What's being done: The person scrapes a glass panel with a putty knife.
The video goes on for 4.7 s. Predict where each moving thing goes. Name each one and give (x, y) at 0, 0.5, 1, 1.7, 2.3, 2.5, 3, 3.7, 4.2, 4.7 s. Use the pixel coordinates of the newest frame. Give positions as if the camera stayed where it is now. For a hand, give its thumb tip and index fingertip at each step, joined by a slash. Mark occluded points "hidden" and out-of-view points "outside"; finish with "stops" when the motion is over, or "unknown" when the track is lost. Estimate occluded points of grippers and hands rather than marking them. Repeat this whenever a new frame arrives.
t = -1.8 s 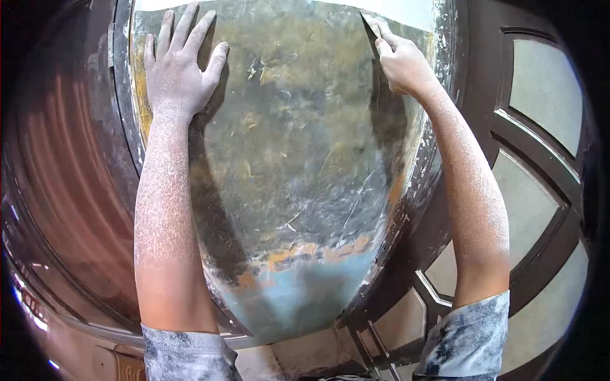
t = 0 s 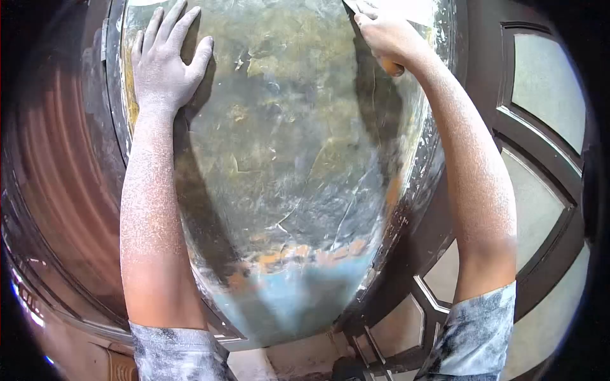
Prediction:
putty knife with orange handle: (370, 27) (363, 24) (357, 22) (335, 21) (328, 19) (323, 18) (314, 15) (343, 36) (388, 31) (396, 34)
right hand: (361, 23)/(356, 10) (351, 18)/(338, 9) (343, 53)/(345, 44) (332, 12)/(324, 13) (334, 25)/(333, 20) (316, 7)/(311, 1) (308, 1)/outside (334, 28)/(336, 23) (377, 26)/(375, 17) (386, 25)/(385, 22)

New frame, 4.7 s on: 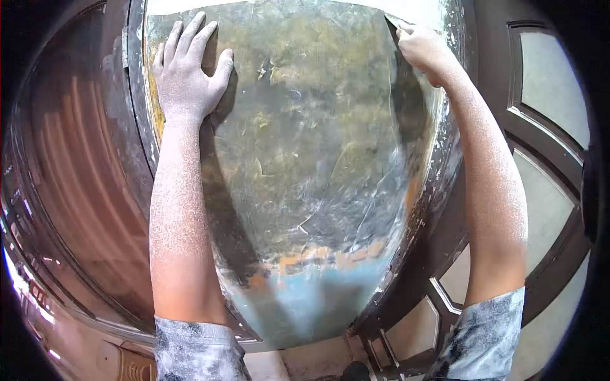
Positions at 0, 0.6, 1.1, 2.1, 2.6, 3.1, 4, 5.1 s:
putty knife with orange handle: (408, 40) (413, 39) (408, 38) (417, 42) (417, 38) (413, 39) (428, 43) (441, 49)
left hand: (226, 51)/(217, 22) (226, 50)/(216, 22) (225, 50)/(216, 21) (283, 51)/(254, 17) (281, 52)/(253, 20) (278, 53)/(251, 22) unknown
right hand: (398, 32)/(397, 28) (406, 32)/(406, 31) (402, 34)/(400, 31) (412, 38)/(410, 35) (416, 42)/(413, 44) (408, 40)/(406, 44) (423, 40)/(418, 33) (436, 45)/(433, 36)

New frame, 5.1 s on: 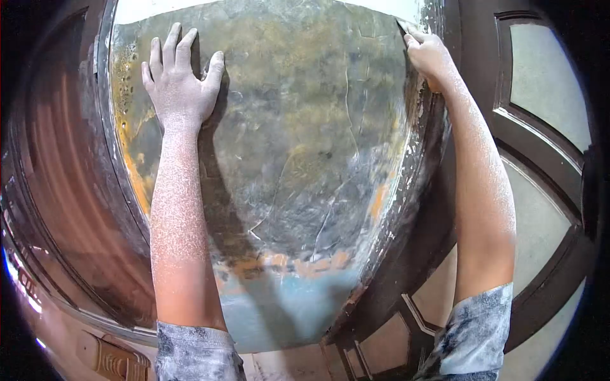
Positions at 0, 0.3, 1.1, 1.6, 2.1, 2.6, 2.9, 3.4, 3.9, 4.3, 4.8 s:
putty knife with orange handle: (416, 44) (416, 42) (404, 38) (396, 36) (382, 34) (368, 31) (360, 27) (349, 24) (335, 23) (318, 23) (302, 20)
right hand: (408, 38)/(407, 30) (407, 37)/(407, 30) (393, 32)/(392, 22) (383, 30)/(383, 19) (369, 22)/(370, 20) (355, 20)/(355, 10) (347, 17)/(347, 11) (334, 13)/(334, 5) (325, 12)/(325, 15) (307, 18)/(312, 14) (295, 15)/(297, 17)

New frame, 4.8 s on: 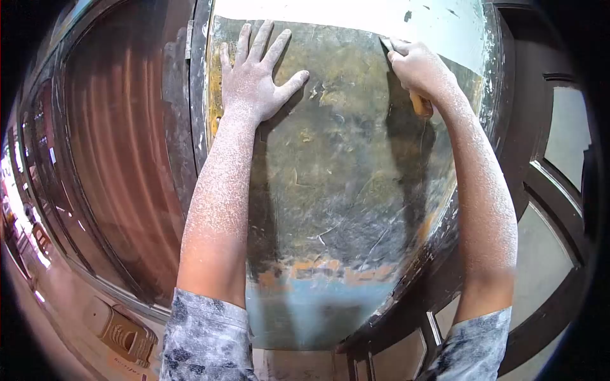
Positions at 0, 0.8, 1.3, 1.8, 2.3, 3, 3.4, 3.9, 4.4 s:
putty knife with orange handle: (400, 64) (366, 61) (333, 57) (349, 82) (294, 89) (231, 76) (236, 51) (234, 41) (236, 40)
right hand: (397, 60)/(394, 58) (363, 52)/(363, 43) (326, 54)/(333, 47) (344, 77)/(347, 74) (298, 86)/(297, 102) (383, 67)/(395, 40) (385, 68)/(396, 41) stops

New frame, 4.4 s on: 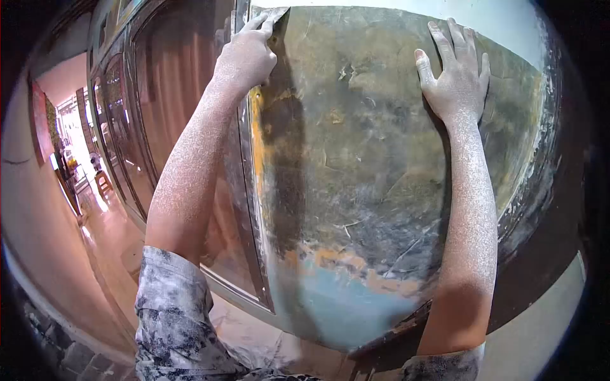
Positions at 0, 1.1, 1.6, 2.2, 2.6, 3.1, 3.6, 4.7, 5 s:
putty knife with orange handle: (265, 27) (292, 27) (305, 27) (309, 25) (316, 23) (330, 24) (349, 28) (400, 21) (396, 21)
left hand: (264, 44)/(270, 18) (286, 45)/(286, 45) (298, 41)/(298, 38) (305, 41)/(305, 37) (313, 42)/(311, 34) (327, 42)/(325, 40) (343, 47)/(339, 43) (406, 44)/(399, 12) (395, 39)/(391, 23)
right hand: (422, 50)/(432, 20) (423, 51)/(434, 22) (424, 52)/(434, 24) (424, 52)/(434, 24) (425, 53)/(435, 26) (460, 72)/(465, 41) (462, 77)/(472, 46) (465, 80)/(477, 50) (465, 80)/(477, 51)

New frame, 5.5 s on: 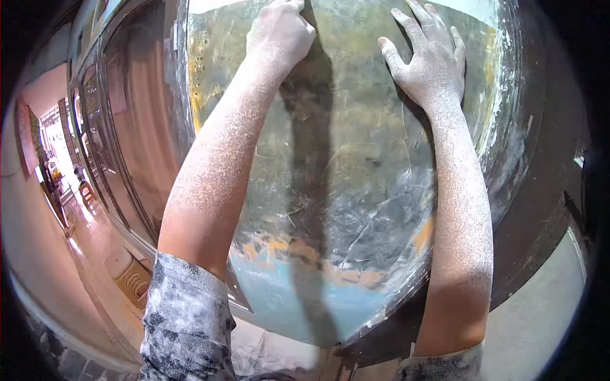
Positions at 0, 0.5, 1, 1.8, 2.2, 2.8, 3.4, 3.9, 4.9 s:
putty knife with orange handle: (296, 3) hidden hidden outside outside (223, 0) (211, 2) (195, 15) hidden
left hand: (293, 13)/outside outside outside (243, 19)/outside outside (216, 21)/outside (199, 20)/outside (191, 37)/(197, 9) (189, 15)/outside

